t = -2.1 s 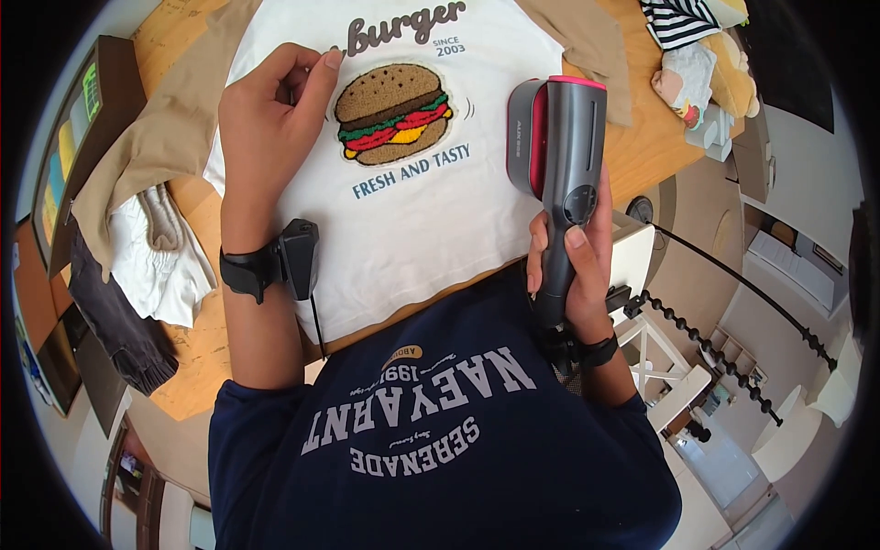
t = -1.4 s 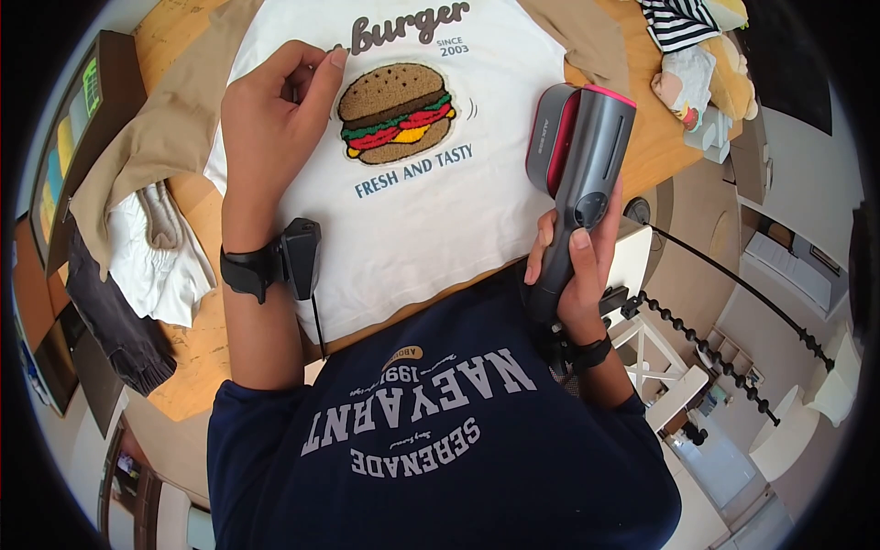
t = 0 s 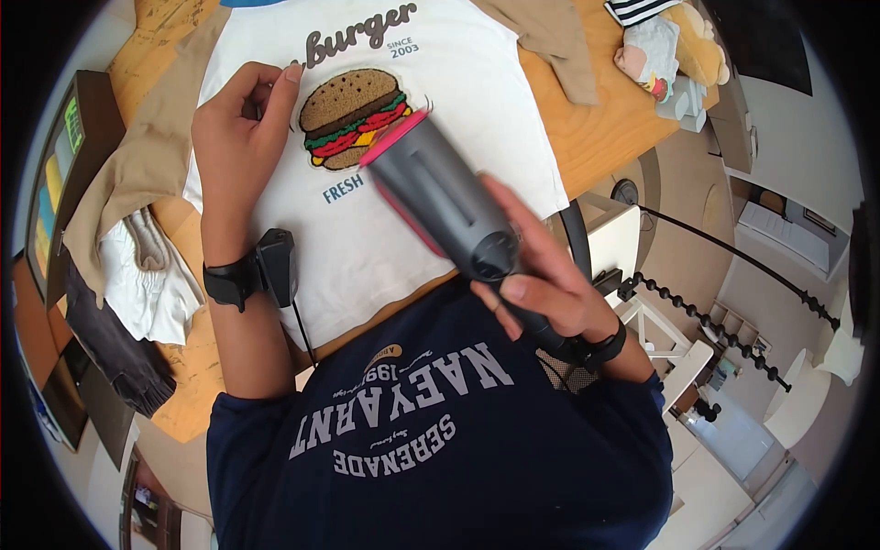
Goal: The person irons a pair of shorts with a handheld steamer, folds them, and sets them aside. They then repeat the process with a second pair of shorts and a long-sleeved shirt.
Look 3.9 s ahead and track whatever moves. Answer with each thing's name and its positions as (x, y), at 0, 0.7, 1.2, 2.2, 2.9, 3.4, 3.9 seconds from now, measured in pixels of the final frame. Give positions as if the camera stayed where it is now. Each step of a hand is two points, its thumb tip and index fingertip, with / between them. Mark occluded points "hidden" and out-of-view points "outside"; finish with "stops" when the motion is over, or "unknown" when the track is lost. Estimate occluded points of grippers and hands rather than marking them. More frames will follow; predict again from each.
gray and pink handheld steamer: (467, 227) (489, 244) (492, 241) (535, 221) (566, 205) (583, 199) (572, 142)
right hand: (504, 289)/(480, 182) (513, 295)/(506, 211) (514, 292)/(511, 210) (551, 268)/(554, 196) (578, 247)/(584, 182) (594, 236)/(610, 183) (584, 219)/(608, 124)

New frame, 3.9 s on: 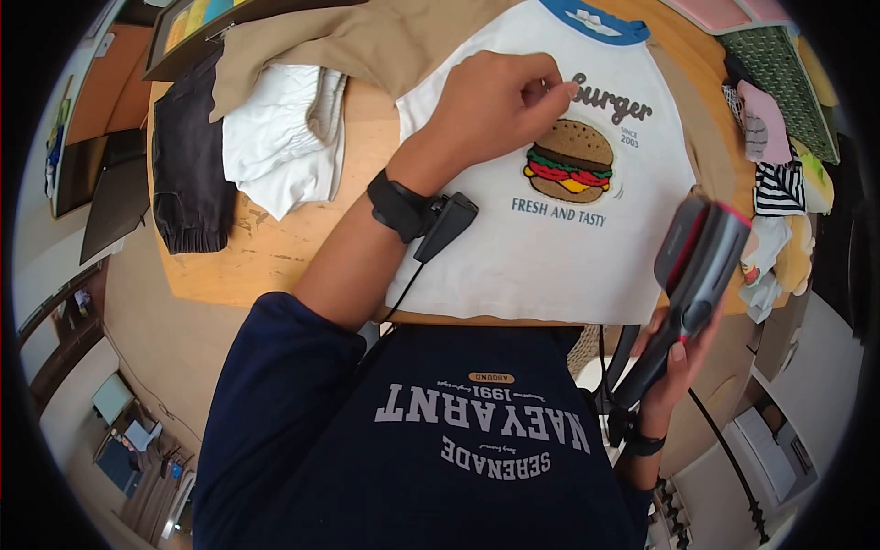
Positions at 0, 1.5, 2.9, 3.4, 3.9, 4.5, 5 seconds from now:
gray and pink handheld steamer: (694, 286) (531, 167) (463, 164) (449, 172) (446, 176) (445, 188) (535, 247)
left hand: (570, 95)/(547, 93) (543, 217)/(480, 145) (475, 202)/(409, 142) (456, 213)/(391, 154) (451, 214)/(395, 157) (464, 221)/(423, 164) (542, 298)/(491, 220)
right hand: (678, 342)/(717, 286) (569, 18)/(556, 56) (556, 23)/(561, 55) (553, 24)/(554, 53) (545, 21)/(541, 50) stops

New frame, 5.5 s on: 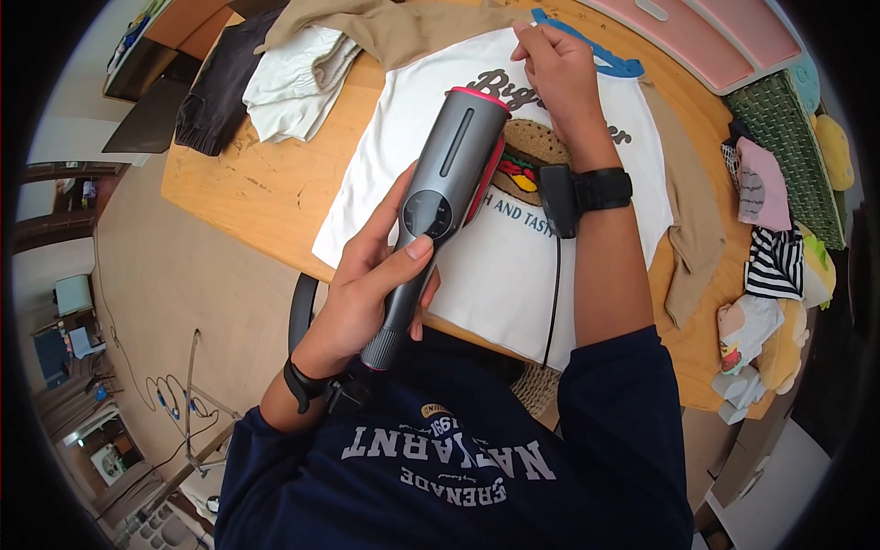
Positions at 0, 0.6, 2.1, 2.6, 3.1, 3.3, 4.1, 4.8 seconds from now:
gray and pink handheld steamer: (440, 197) (406, 185) (371, 178) (379, 190) (446, 277) (439, 271) (357, 235) (304, 228)
left hand: (430, 241)/(415, 175) (394, 222)/(381, 168) (353, 214)/(347, 163) (366, 237)/(348, 172) (418, 340)/(421, 246) (411, 330)/(412, 242) (339, 285)/(330, 219) (292, 271)/(283, 219)

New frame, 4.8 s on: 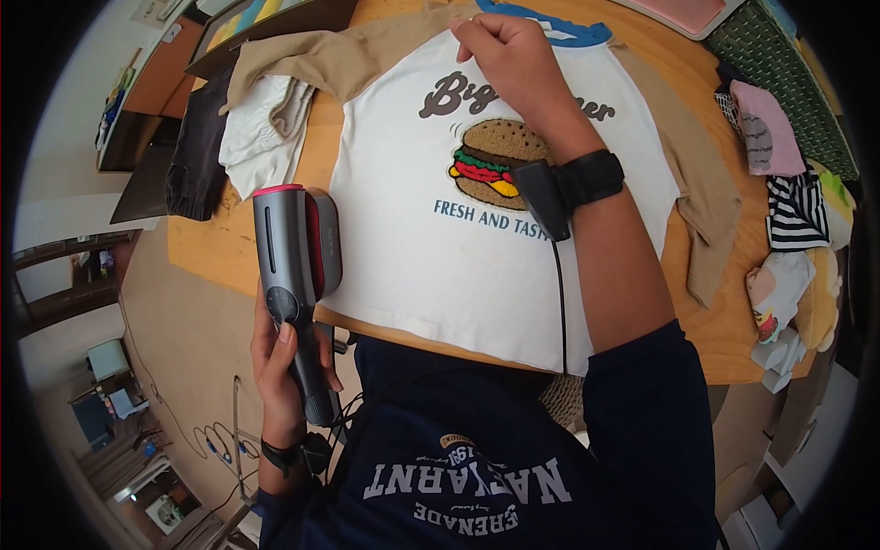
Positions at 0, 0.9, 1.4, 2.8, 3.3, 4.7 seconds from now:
gray and pink handheld steamer: (294, 279) (352, 323) (321, 186) (440, 42) (393, 39) (567, 133)
left hand: (288, 325)/(276, 273) (337, 380)/(325, 301) (285, 241)/(317, 187) (443, 21)/(457, 25) (391, 12)/(408, 10) (658, 74)/(639, 95)
right hand: (452, 28)/(461, 61) (462, 27)/(467, 57) outside/(497, 31) outside/(524, 25) (407, 82)/(415, 105) (477, 115)/(460, 114)

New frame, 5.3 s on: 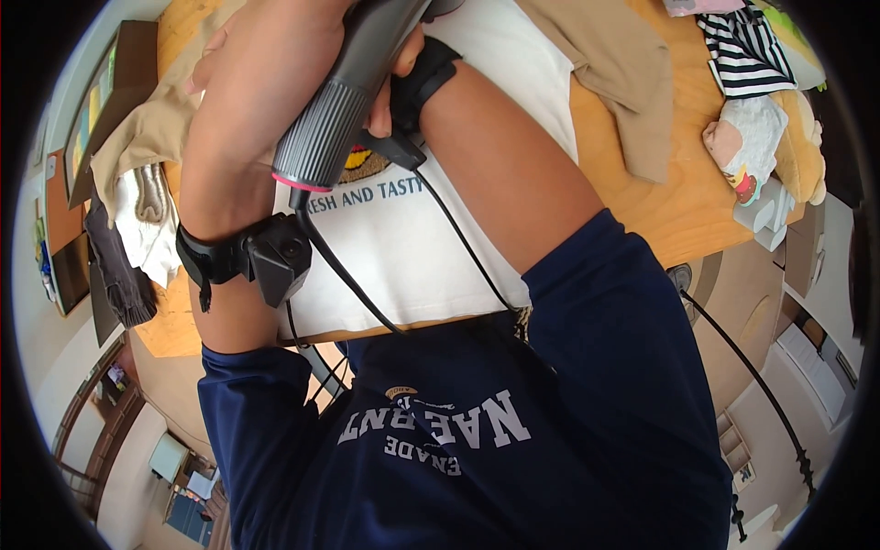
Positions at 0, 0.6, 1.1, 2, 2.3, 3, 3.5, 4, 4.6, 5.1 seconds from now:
gray and pink handheld steamer: (374, 34) outside outside (146, 99) (178, 107) (261, 142) (244, 118) (235, 120) (159, 169) (147, 172)
white burger-print shirt with long tan sleeves: (371, 168) (371, 168) (371, 168) (371, 168) (371, 168) (588, 98) (510, 109) stops
left hand: outside outside outside (115, 159)/(150, 99) (157, 126)/(170, 72) (240, 200)/(269, 78) (234, 163)/(239, 65) (221, 163)/(227, 85) (154, 198)/(158, 147) (139, 190)/(141, 142)
right hand: (272, 119)/(265, 116) (262, 116)/(257, 111) (266, 94)/(262, 86) (224, 55)/(234, 56) outside (734, 78)/(751, 67) (372, 59)/outside (392, 27)/outside (396, 27)/outside outside

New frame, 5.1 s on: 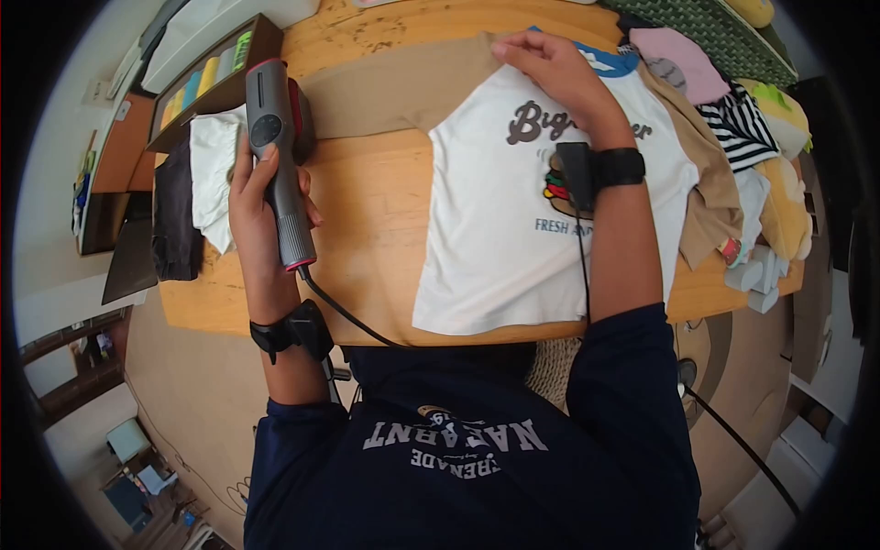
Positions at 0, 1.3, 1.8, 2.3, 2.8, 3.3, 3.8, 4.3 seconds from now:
gray and pink handheld steamer: (278, 140) (409, 74) (346, 92) (301, 113) (278, 124) (264, 129) stops
left hand: (273, 146)/(276, 117) (409, 84)/(403, 55) (341, 101)/(346, 77) (293, 122)/(304, 101) (267, 134)/(281, 116) (255, 137)/(269, 119) (254, 139)/(267, 128) (254, 135)/(270, 130)
right hand: (495, 59)/(494, 52) (533, 31)/(525, 31) (531, 33)/(522, 33) (530, 32)/(522, 34) (530, 33)/(522, 34) (529, 34)/(521, 34) (524, 36)/(527, 40) (529, 35)/(530, 46)

